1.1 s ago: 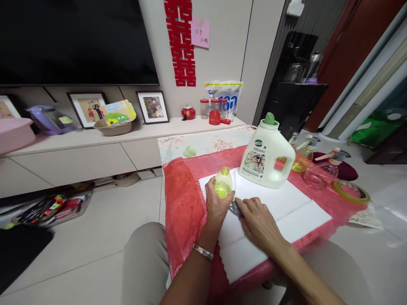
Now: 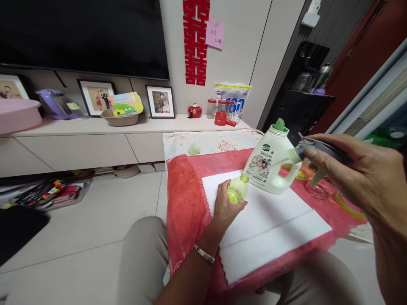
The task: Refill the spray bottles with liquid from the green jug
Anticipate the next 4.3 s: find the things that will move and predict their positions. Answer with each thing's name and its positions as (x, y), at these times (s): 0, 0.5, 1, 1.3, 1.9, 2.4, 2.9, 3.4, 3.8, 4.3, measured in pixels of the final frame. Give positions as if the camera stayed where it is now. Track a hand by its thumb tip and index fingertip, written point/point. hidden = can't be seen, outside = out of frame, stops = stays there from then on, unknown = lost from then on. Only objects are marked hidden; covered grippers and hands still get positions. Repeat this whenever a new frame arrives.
grey and green spray head: (320, 152) (251, 169) (250, 170) (247, 172) (249, 177) (246, 180) (245, 178) (242, 180) (239, 180) (236, 181)
left hand: (243, 203)/(231, 181) (244, 202)/(232, 180) (245, 202)/(231, 180) (242, 193)/(232, 175) (243, 182)/(239, 175) (246, 187)/(238, 179) (223, 200)/(219, 194) (238, 193)/(236, 179) (240, 184)/(240, 177) (242, 185)/(238, 177)
right hand: (306, 152)/(305, 140) (247, 171)/(248, 170) (245, 172)/(244, 170) (244, 173)/(243, 173) (266, 172)/(249, 165) (240, 198)/(235, 176) (237, 197)/(233, 182) (238, 195)/(233, 178) (237, 197)/(233, 178) (235, 198)/(233, 180)

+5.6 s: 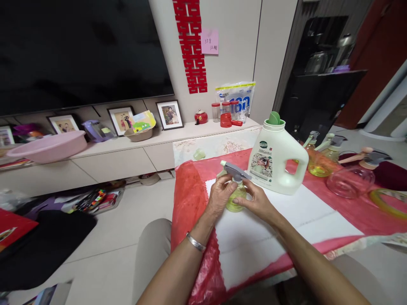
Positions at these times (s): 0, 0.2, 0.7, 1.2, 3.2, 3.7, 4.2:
clear yellow spray bottle: (236, 198) (235, 198) (236, 195) (243, 196) (367, 202) (354, 199) (354, 199)
grey and green spray head: (235, 172) (234, 172) (236, 172) (237, 171) outside (396, 180) (396, 180)
white cloth: (273, 225) (273, 225) (273, 225) (273, 225) (273, 225) (269, 224) (266, 221)
left hand: (237, 183)/(236, 179) (240, 186)/(235, 177) (239, 186)/(234, 175) (236, 183)/(234, 178) (214, 236)/(220, 229) (206, 193)/(209, 188) (216, 205)/(212, 195)
right hand: (233, 199)/(233, 181) (233, 199)/(233, 181) (233, 198)/(232, 179) (231, 204)/(230, 178) (354, 202)/(384, 193) (308, 181)/(325, 162) (289, 159)/(296, 155)

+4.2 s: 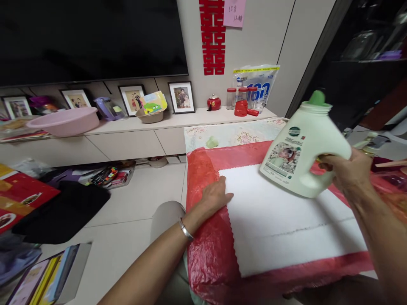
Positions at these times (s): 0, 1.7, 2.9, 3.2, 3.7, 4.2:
pale green jug: (303, 148) (335, 170) (281, 156) (282, 156) stops
white cloth: (289, 219) (276, 222) (266, 219) (264, 218) (268, 218) (268, 218)
right hand: (319, 156)/(327, 153) (360, 183)/(367, 176) (298, 163)/(300, 160) (295, 171)/(296, 167) (321, 201)/(324, 205) (314, 203)/(322, 207)

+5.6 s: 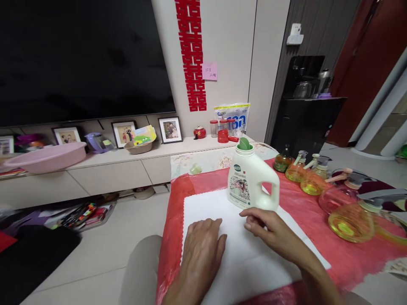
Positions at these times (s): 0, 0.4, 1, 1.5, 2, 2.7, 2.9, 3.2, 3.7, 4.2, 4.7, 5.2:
pale green jug: (251, 179) (251, 179) (251, 179) (251, 179) (251, 179) (251, 179) (251, 179) (251, 179) (251, 179) (253, 177) (243, 185) (243, 185)
left hand: (219, 236)/(222, 224) (226, 237)/(232, 228) (214, 226)/(214, 193) (207, 225)/(213, 192) (207, 226)/(216, 192) (210, 228)/(218, 192) (210, 228)/(218, 192) (219, 228)/(226, 197) (226, 234)/(232, 235) (228, 233)/(233, 234) (227, 234)/(232, 231) (226, 234)/(233, 229)
right hand: (245, 221)/(239, 216) (240, 237)/(231, 228) (255, 225)/(263, 192) (254, 217)/(251, 188) (256, 219)/(251, 188) (260, 220)/(255, 188) (260, 220)/(255, 188) (258, 216)/(255, 187) (271, 193)/(274, 177) (265, 179)/(270, 182) (294, 211)/(299, 199) (335, 216)/(381, 210)

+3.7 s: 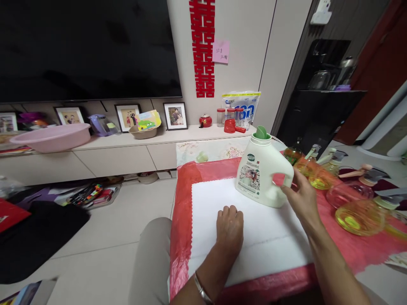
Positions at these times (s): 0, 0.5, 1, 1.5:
pale green jug: (262, 170) (265, 168) (253, 176) (253, 176)
right hand: (283, 185)/(286, 169) (277, 171)/(281, 174) (307, 203)/(312, 192) (346, 211)/(394, 208)

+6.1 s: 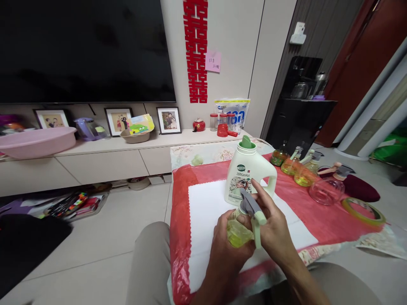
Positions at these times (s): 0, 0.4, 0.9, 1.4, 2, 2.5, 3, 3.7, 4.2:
clear yellow spray bottle: (240, 228) (239, 226) (203, 216) (162, 209) (224, 206) (287, 175) (282, 150) (277, 143) (276, 141)
grey and green spray head: (252, 212) (286, 196) (291, 193) (205, 223) (204, 208) stops
left hand: (255, 239)/(238, 213) (252, 241)/(237, 213) (215, 221)/(201, 205) (178, 206)/(156, 194) (230, 207)/(218, 190) (231, 226)/(235, 211) (232, 222)/(232, 222) (230, 229)/(233, 221) (233, 229)/(232, 222)
right hand: (239, 213)/(250, 180) (265, 200)/(270, 176) (265, 194)/(274, 171) (215, 220)/(210, 217) (220, 230)/(232, 187) (273, 191)/(287, 157) (279, 163)/(283, 134) (280, 156)/(274, 128) (279, 154)/(271, 125)

